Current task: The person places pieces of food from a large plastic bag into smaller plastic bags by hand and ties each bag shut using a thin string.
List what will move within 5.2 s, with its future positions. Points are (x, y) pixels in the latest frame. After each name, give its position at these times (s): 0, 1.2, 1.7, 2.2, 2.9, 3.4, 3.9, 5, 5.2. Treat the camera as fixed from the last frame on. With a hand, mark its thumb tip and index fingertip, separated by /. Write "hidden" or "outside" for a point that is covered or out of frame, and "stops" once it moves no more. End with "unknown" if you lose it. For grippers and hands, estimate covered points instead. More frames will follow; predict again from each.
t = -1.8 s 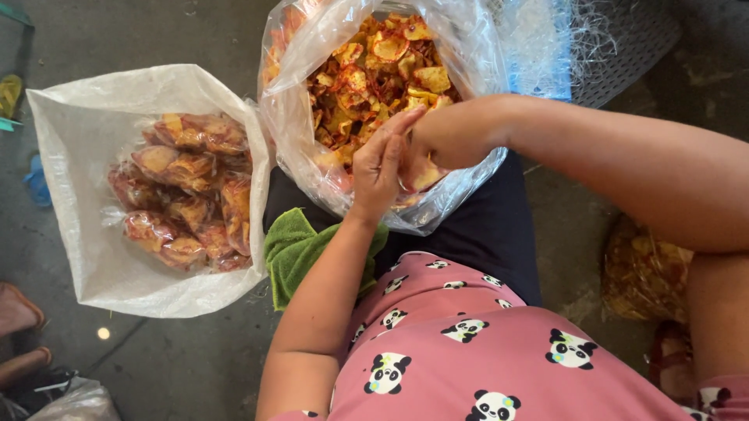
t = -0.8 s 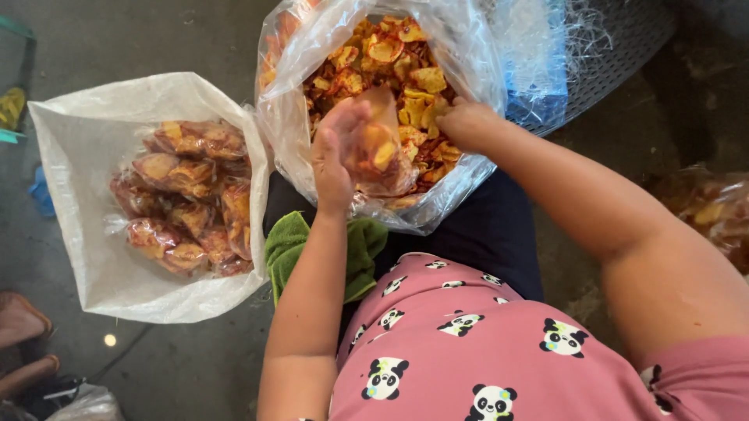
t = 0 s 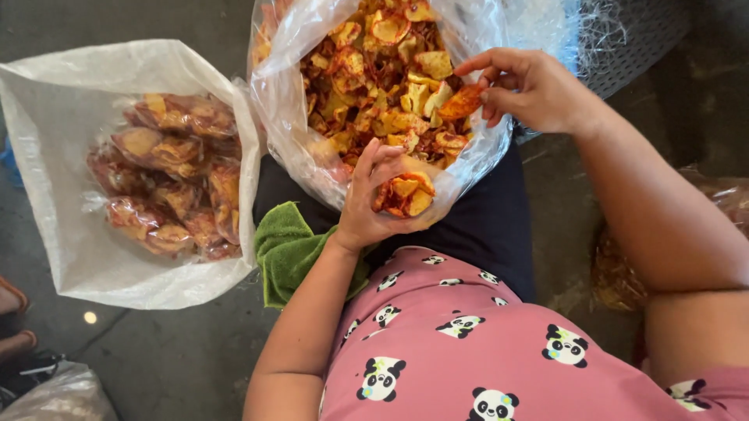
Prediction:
small clear plastic bag of chips: (407, 194) (404, 197) (402, 195) (411, 196) (416, 194) (403, 165) (405, 185) (402, 178) (395, 181)
orange-red chip: (461, 103) hidden (456, 84) (456, 84) (456, 84) hidden hidden hidden hidden
left hand: (424, 220)/(395, 154) (423, 225)/(366, 147) (417, 224)/(363, 138) (417, 231)/(370, 143) (423, 223)/(374, 146) (413, 185)/(388, 129) (420, 195)/(387, 141) (421, 199)/(367, 132) (415, 203)/(356, 135)
right hand: (480, 89)/(457, 76) (450, 136)/(446, 131) (434, 119)/(437, 114) (435, 137)/(442, 121) (436, 151)/(444, 162) (372, 197)/(377, 196) (383, 200)/(392, 196) (445, 122)/(453, 138) (439, 127)/(432, 124)

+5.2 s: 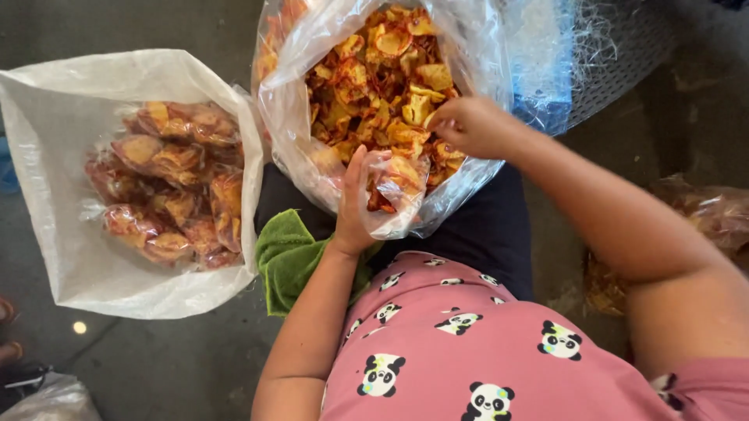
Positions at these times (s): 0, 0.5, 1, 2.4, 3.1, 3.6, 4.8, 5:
small clear plastic bag of chips: (396, 189) (416, 180) (431, 179) (444, 180) (471, 166) (495, 166) (529, 160) (569, 169)
thin clear string: hidden hidden hidden hidden hidden hidden (633, 22) outside
left hand: (415, 210)/(359, 145) (433, 210)/(380, 132) (462, 210)/(443, 129) (482, 210)/(419, 114) (461, 190)/(469, 162) (479, 167)/(488, 162) (497, 118)/(508, 142) (554, 117)/(568, 151)
right hand: (438, 137)/(431, 134) (444, 199)/(404, 190) (444, 185)/(459, 192) (455, 186)/(455, 171) (456, 191)/(459, 189) (477, 213)/(458, 220) (634, 27)/(644, 28) outside

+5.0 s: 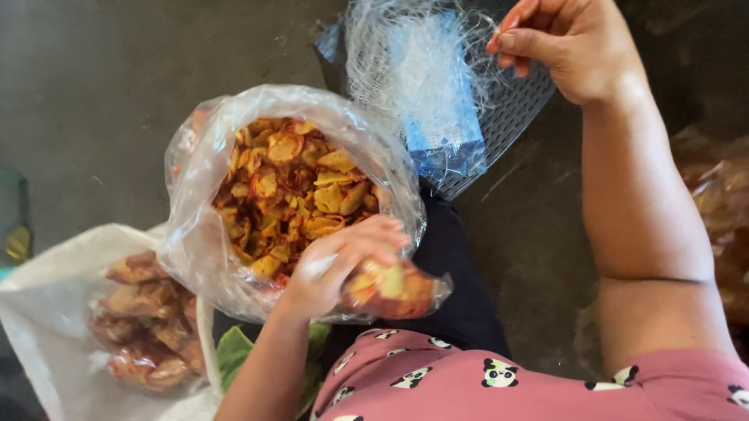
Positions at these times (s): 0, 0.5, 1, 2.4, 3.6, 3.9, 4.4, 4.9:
small clear plastic bag of chips: (391, 289) (439, 291) (386, 266) (425, 198) outside outside outside outside
thin clear string: (491, 33) (464, 195) (513, 133) (620, 205) outside outside outside outside
left hand: (356, 246)/(394, 264) (389, 196)/(427, 215) (335, 200)/(376, 203) (506, 152)/(485, 190) outside outside outside outside
right hand: (498, 38)/(504, 34) (479, 209)/(480, 199) (525, 142)/(517, 140) (652, 224)/(655, 221) (548, 373)/(544, 369) outside outside outside

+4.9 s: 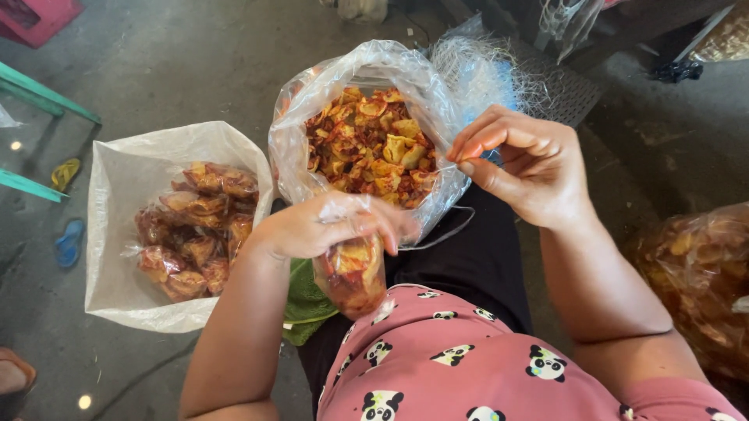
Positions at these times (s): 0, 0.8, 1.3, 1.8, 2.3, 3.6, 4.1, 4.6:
small clear plastic bag of chips: (353, 271) (377, 270) (374, 235) (454, 214) (464, 213) (531, 235) (454, 211) (567, 238)
thin clear string: (421, 222) (419, 266) (412, 209) (484, 176) (509, 179) hidden (487, 195) (474, 203)
left hand: (378, 223)/(390, 255) (389, 219)/(408, 240) (362, 184)/(380, 198) (447, 164)/(459, 171) (451, 162)/(447, 157) (467, 152)/(466, 173) (441, 179)/(427, 182) (465, 145)/(474, 163)
right hand: (461, 161)/(465, 166) (385, 219)/(385, 211) (445, 223)/(431, 203) (503, 196)/(502, 173) (553, 212)/(556, 163) (500, 185)/(460, 170) (520, 196)/(521, 212) (448, 228)/(440, 232)

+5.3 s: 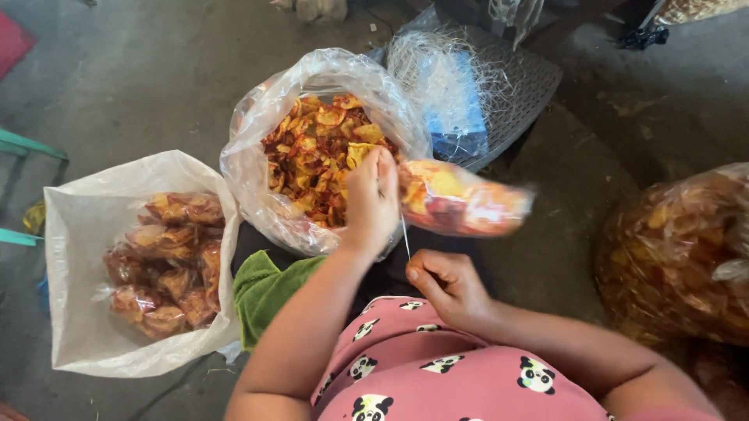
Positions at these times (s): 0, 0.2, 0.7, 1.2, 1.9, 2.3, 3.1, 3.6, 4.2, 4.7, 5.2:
small clear plastic bag of chips: (461, 201) (509, 293) (448, 198) (419, 244) (420, 232) (419, 228) (483, 278) (437, 231) (411, 211) stops
thin clear string: (406, 237) (401, 236) (389, 232) (406, 209) (429, 179) (429, 187) (421, 197) (415, 205) (401, 196) (396, 206) (398, 208)
left hand: (389, 162)/(394, 175) (423, 198)/(428, 222) (376, 164)/(384, 184) (414, 215)/(398, 216) (410, 204)/(397, 202) (405, 205)/(408, 193) (376, 199)/(377, 193) (415, 214)/(412, 205) (395, 200)/(393, 194) (396, 210)/(393, 206) (394, 209)/(395, 205)
right hand: (410, 272)/(412, 287) (441, 233)/(446, 247) (398, 259)/(393, 255) (434, 247)/(436, 249) (453, 156)/(447, 157) (450, 183)/(452, 195) (425, 203)/(413, 212) (419, 203)/(423, 205) (412, 197)/(416, 191) (407, 205)/(408, 207) (408, 205)/(408, 202)

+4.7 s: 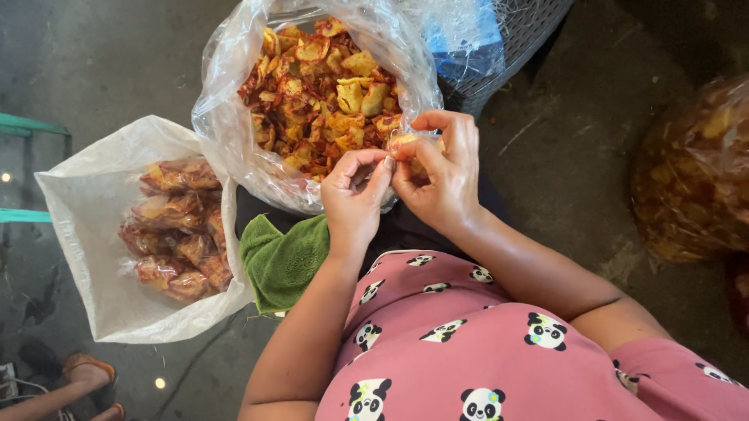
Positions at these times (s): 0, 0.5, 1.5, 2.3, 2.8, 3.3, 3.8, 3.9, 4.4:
small clear plastic bag of chips: (412, 159) (413, 162) (414, 175) (383, 198) (307, 225) (196, 260) (141, 261) (142, 265) (139, 276)
thin clear string: (391, 156) (393, 158) (416, 170) hidden hidden hidden hidden hidden hidden
green cloth: (281, 257) (281, 257) (281, 257) (281, 257) (281, 257) (281, 257) (281, 257) (281, 257) (308, 286)
left hand: (392, 159)/(388, 155) (389, 159)/(390, 154) (399, 167)/(394, 159) (361, 189)/(363, 185) (305, 222)/(275, 200) (202, 247)/(178, 255) (127, 260)/(124, 279) (127, 266)/(124, 278) (291, 274)/(295, 259)
right hand: (402, 155)/(404, 157) (404, 154)/(402, 152) (434, 175)/(425, 178) (408, 211)/(392, 157) (360, 245)/(338, 193) (368, 227)/(352, 214) (392, 224)/(376, 216) (385, 226)/(371, 219) (325, 272)/(289, 264)

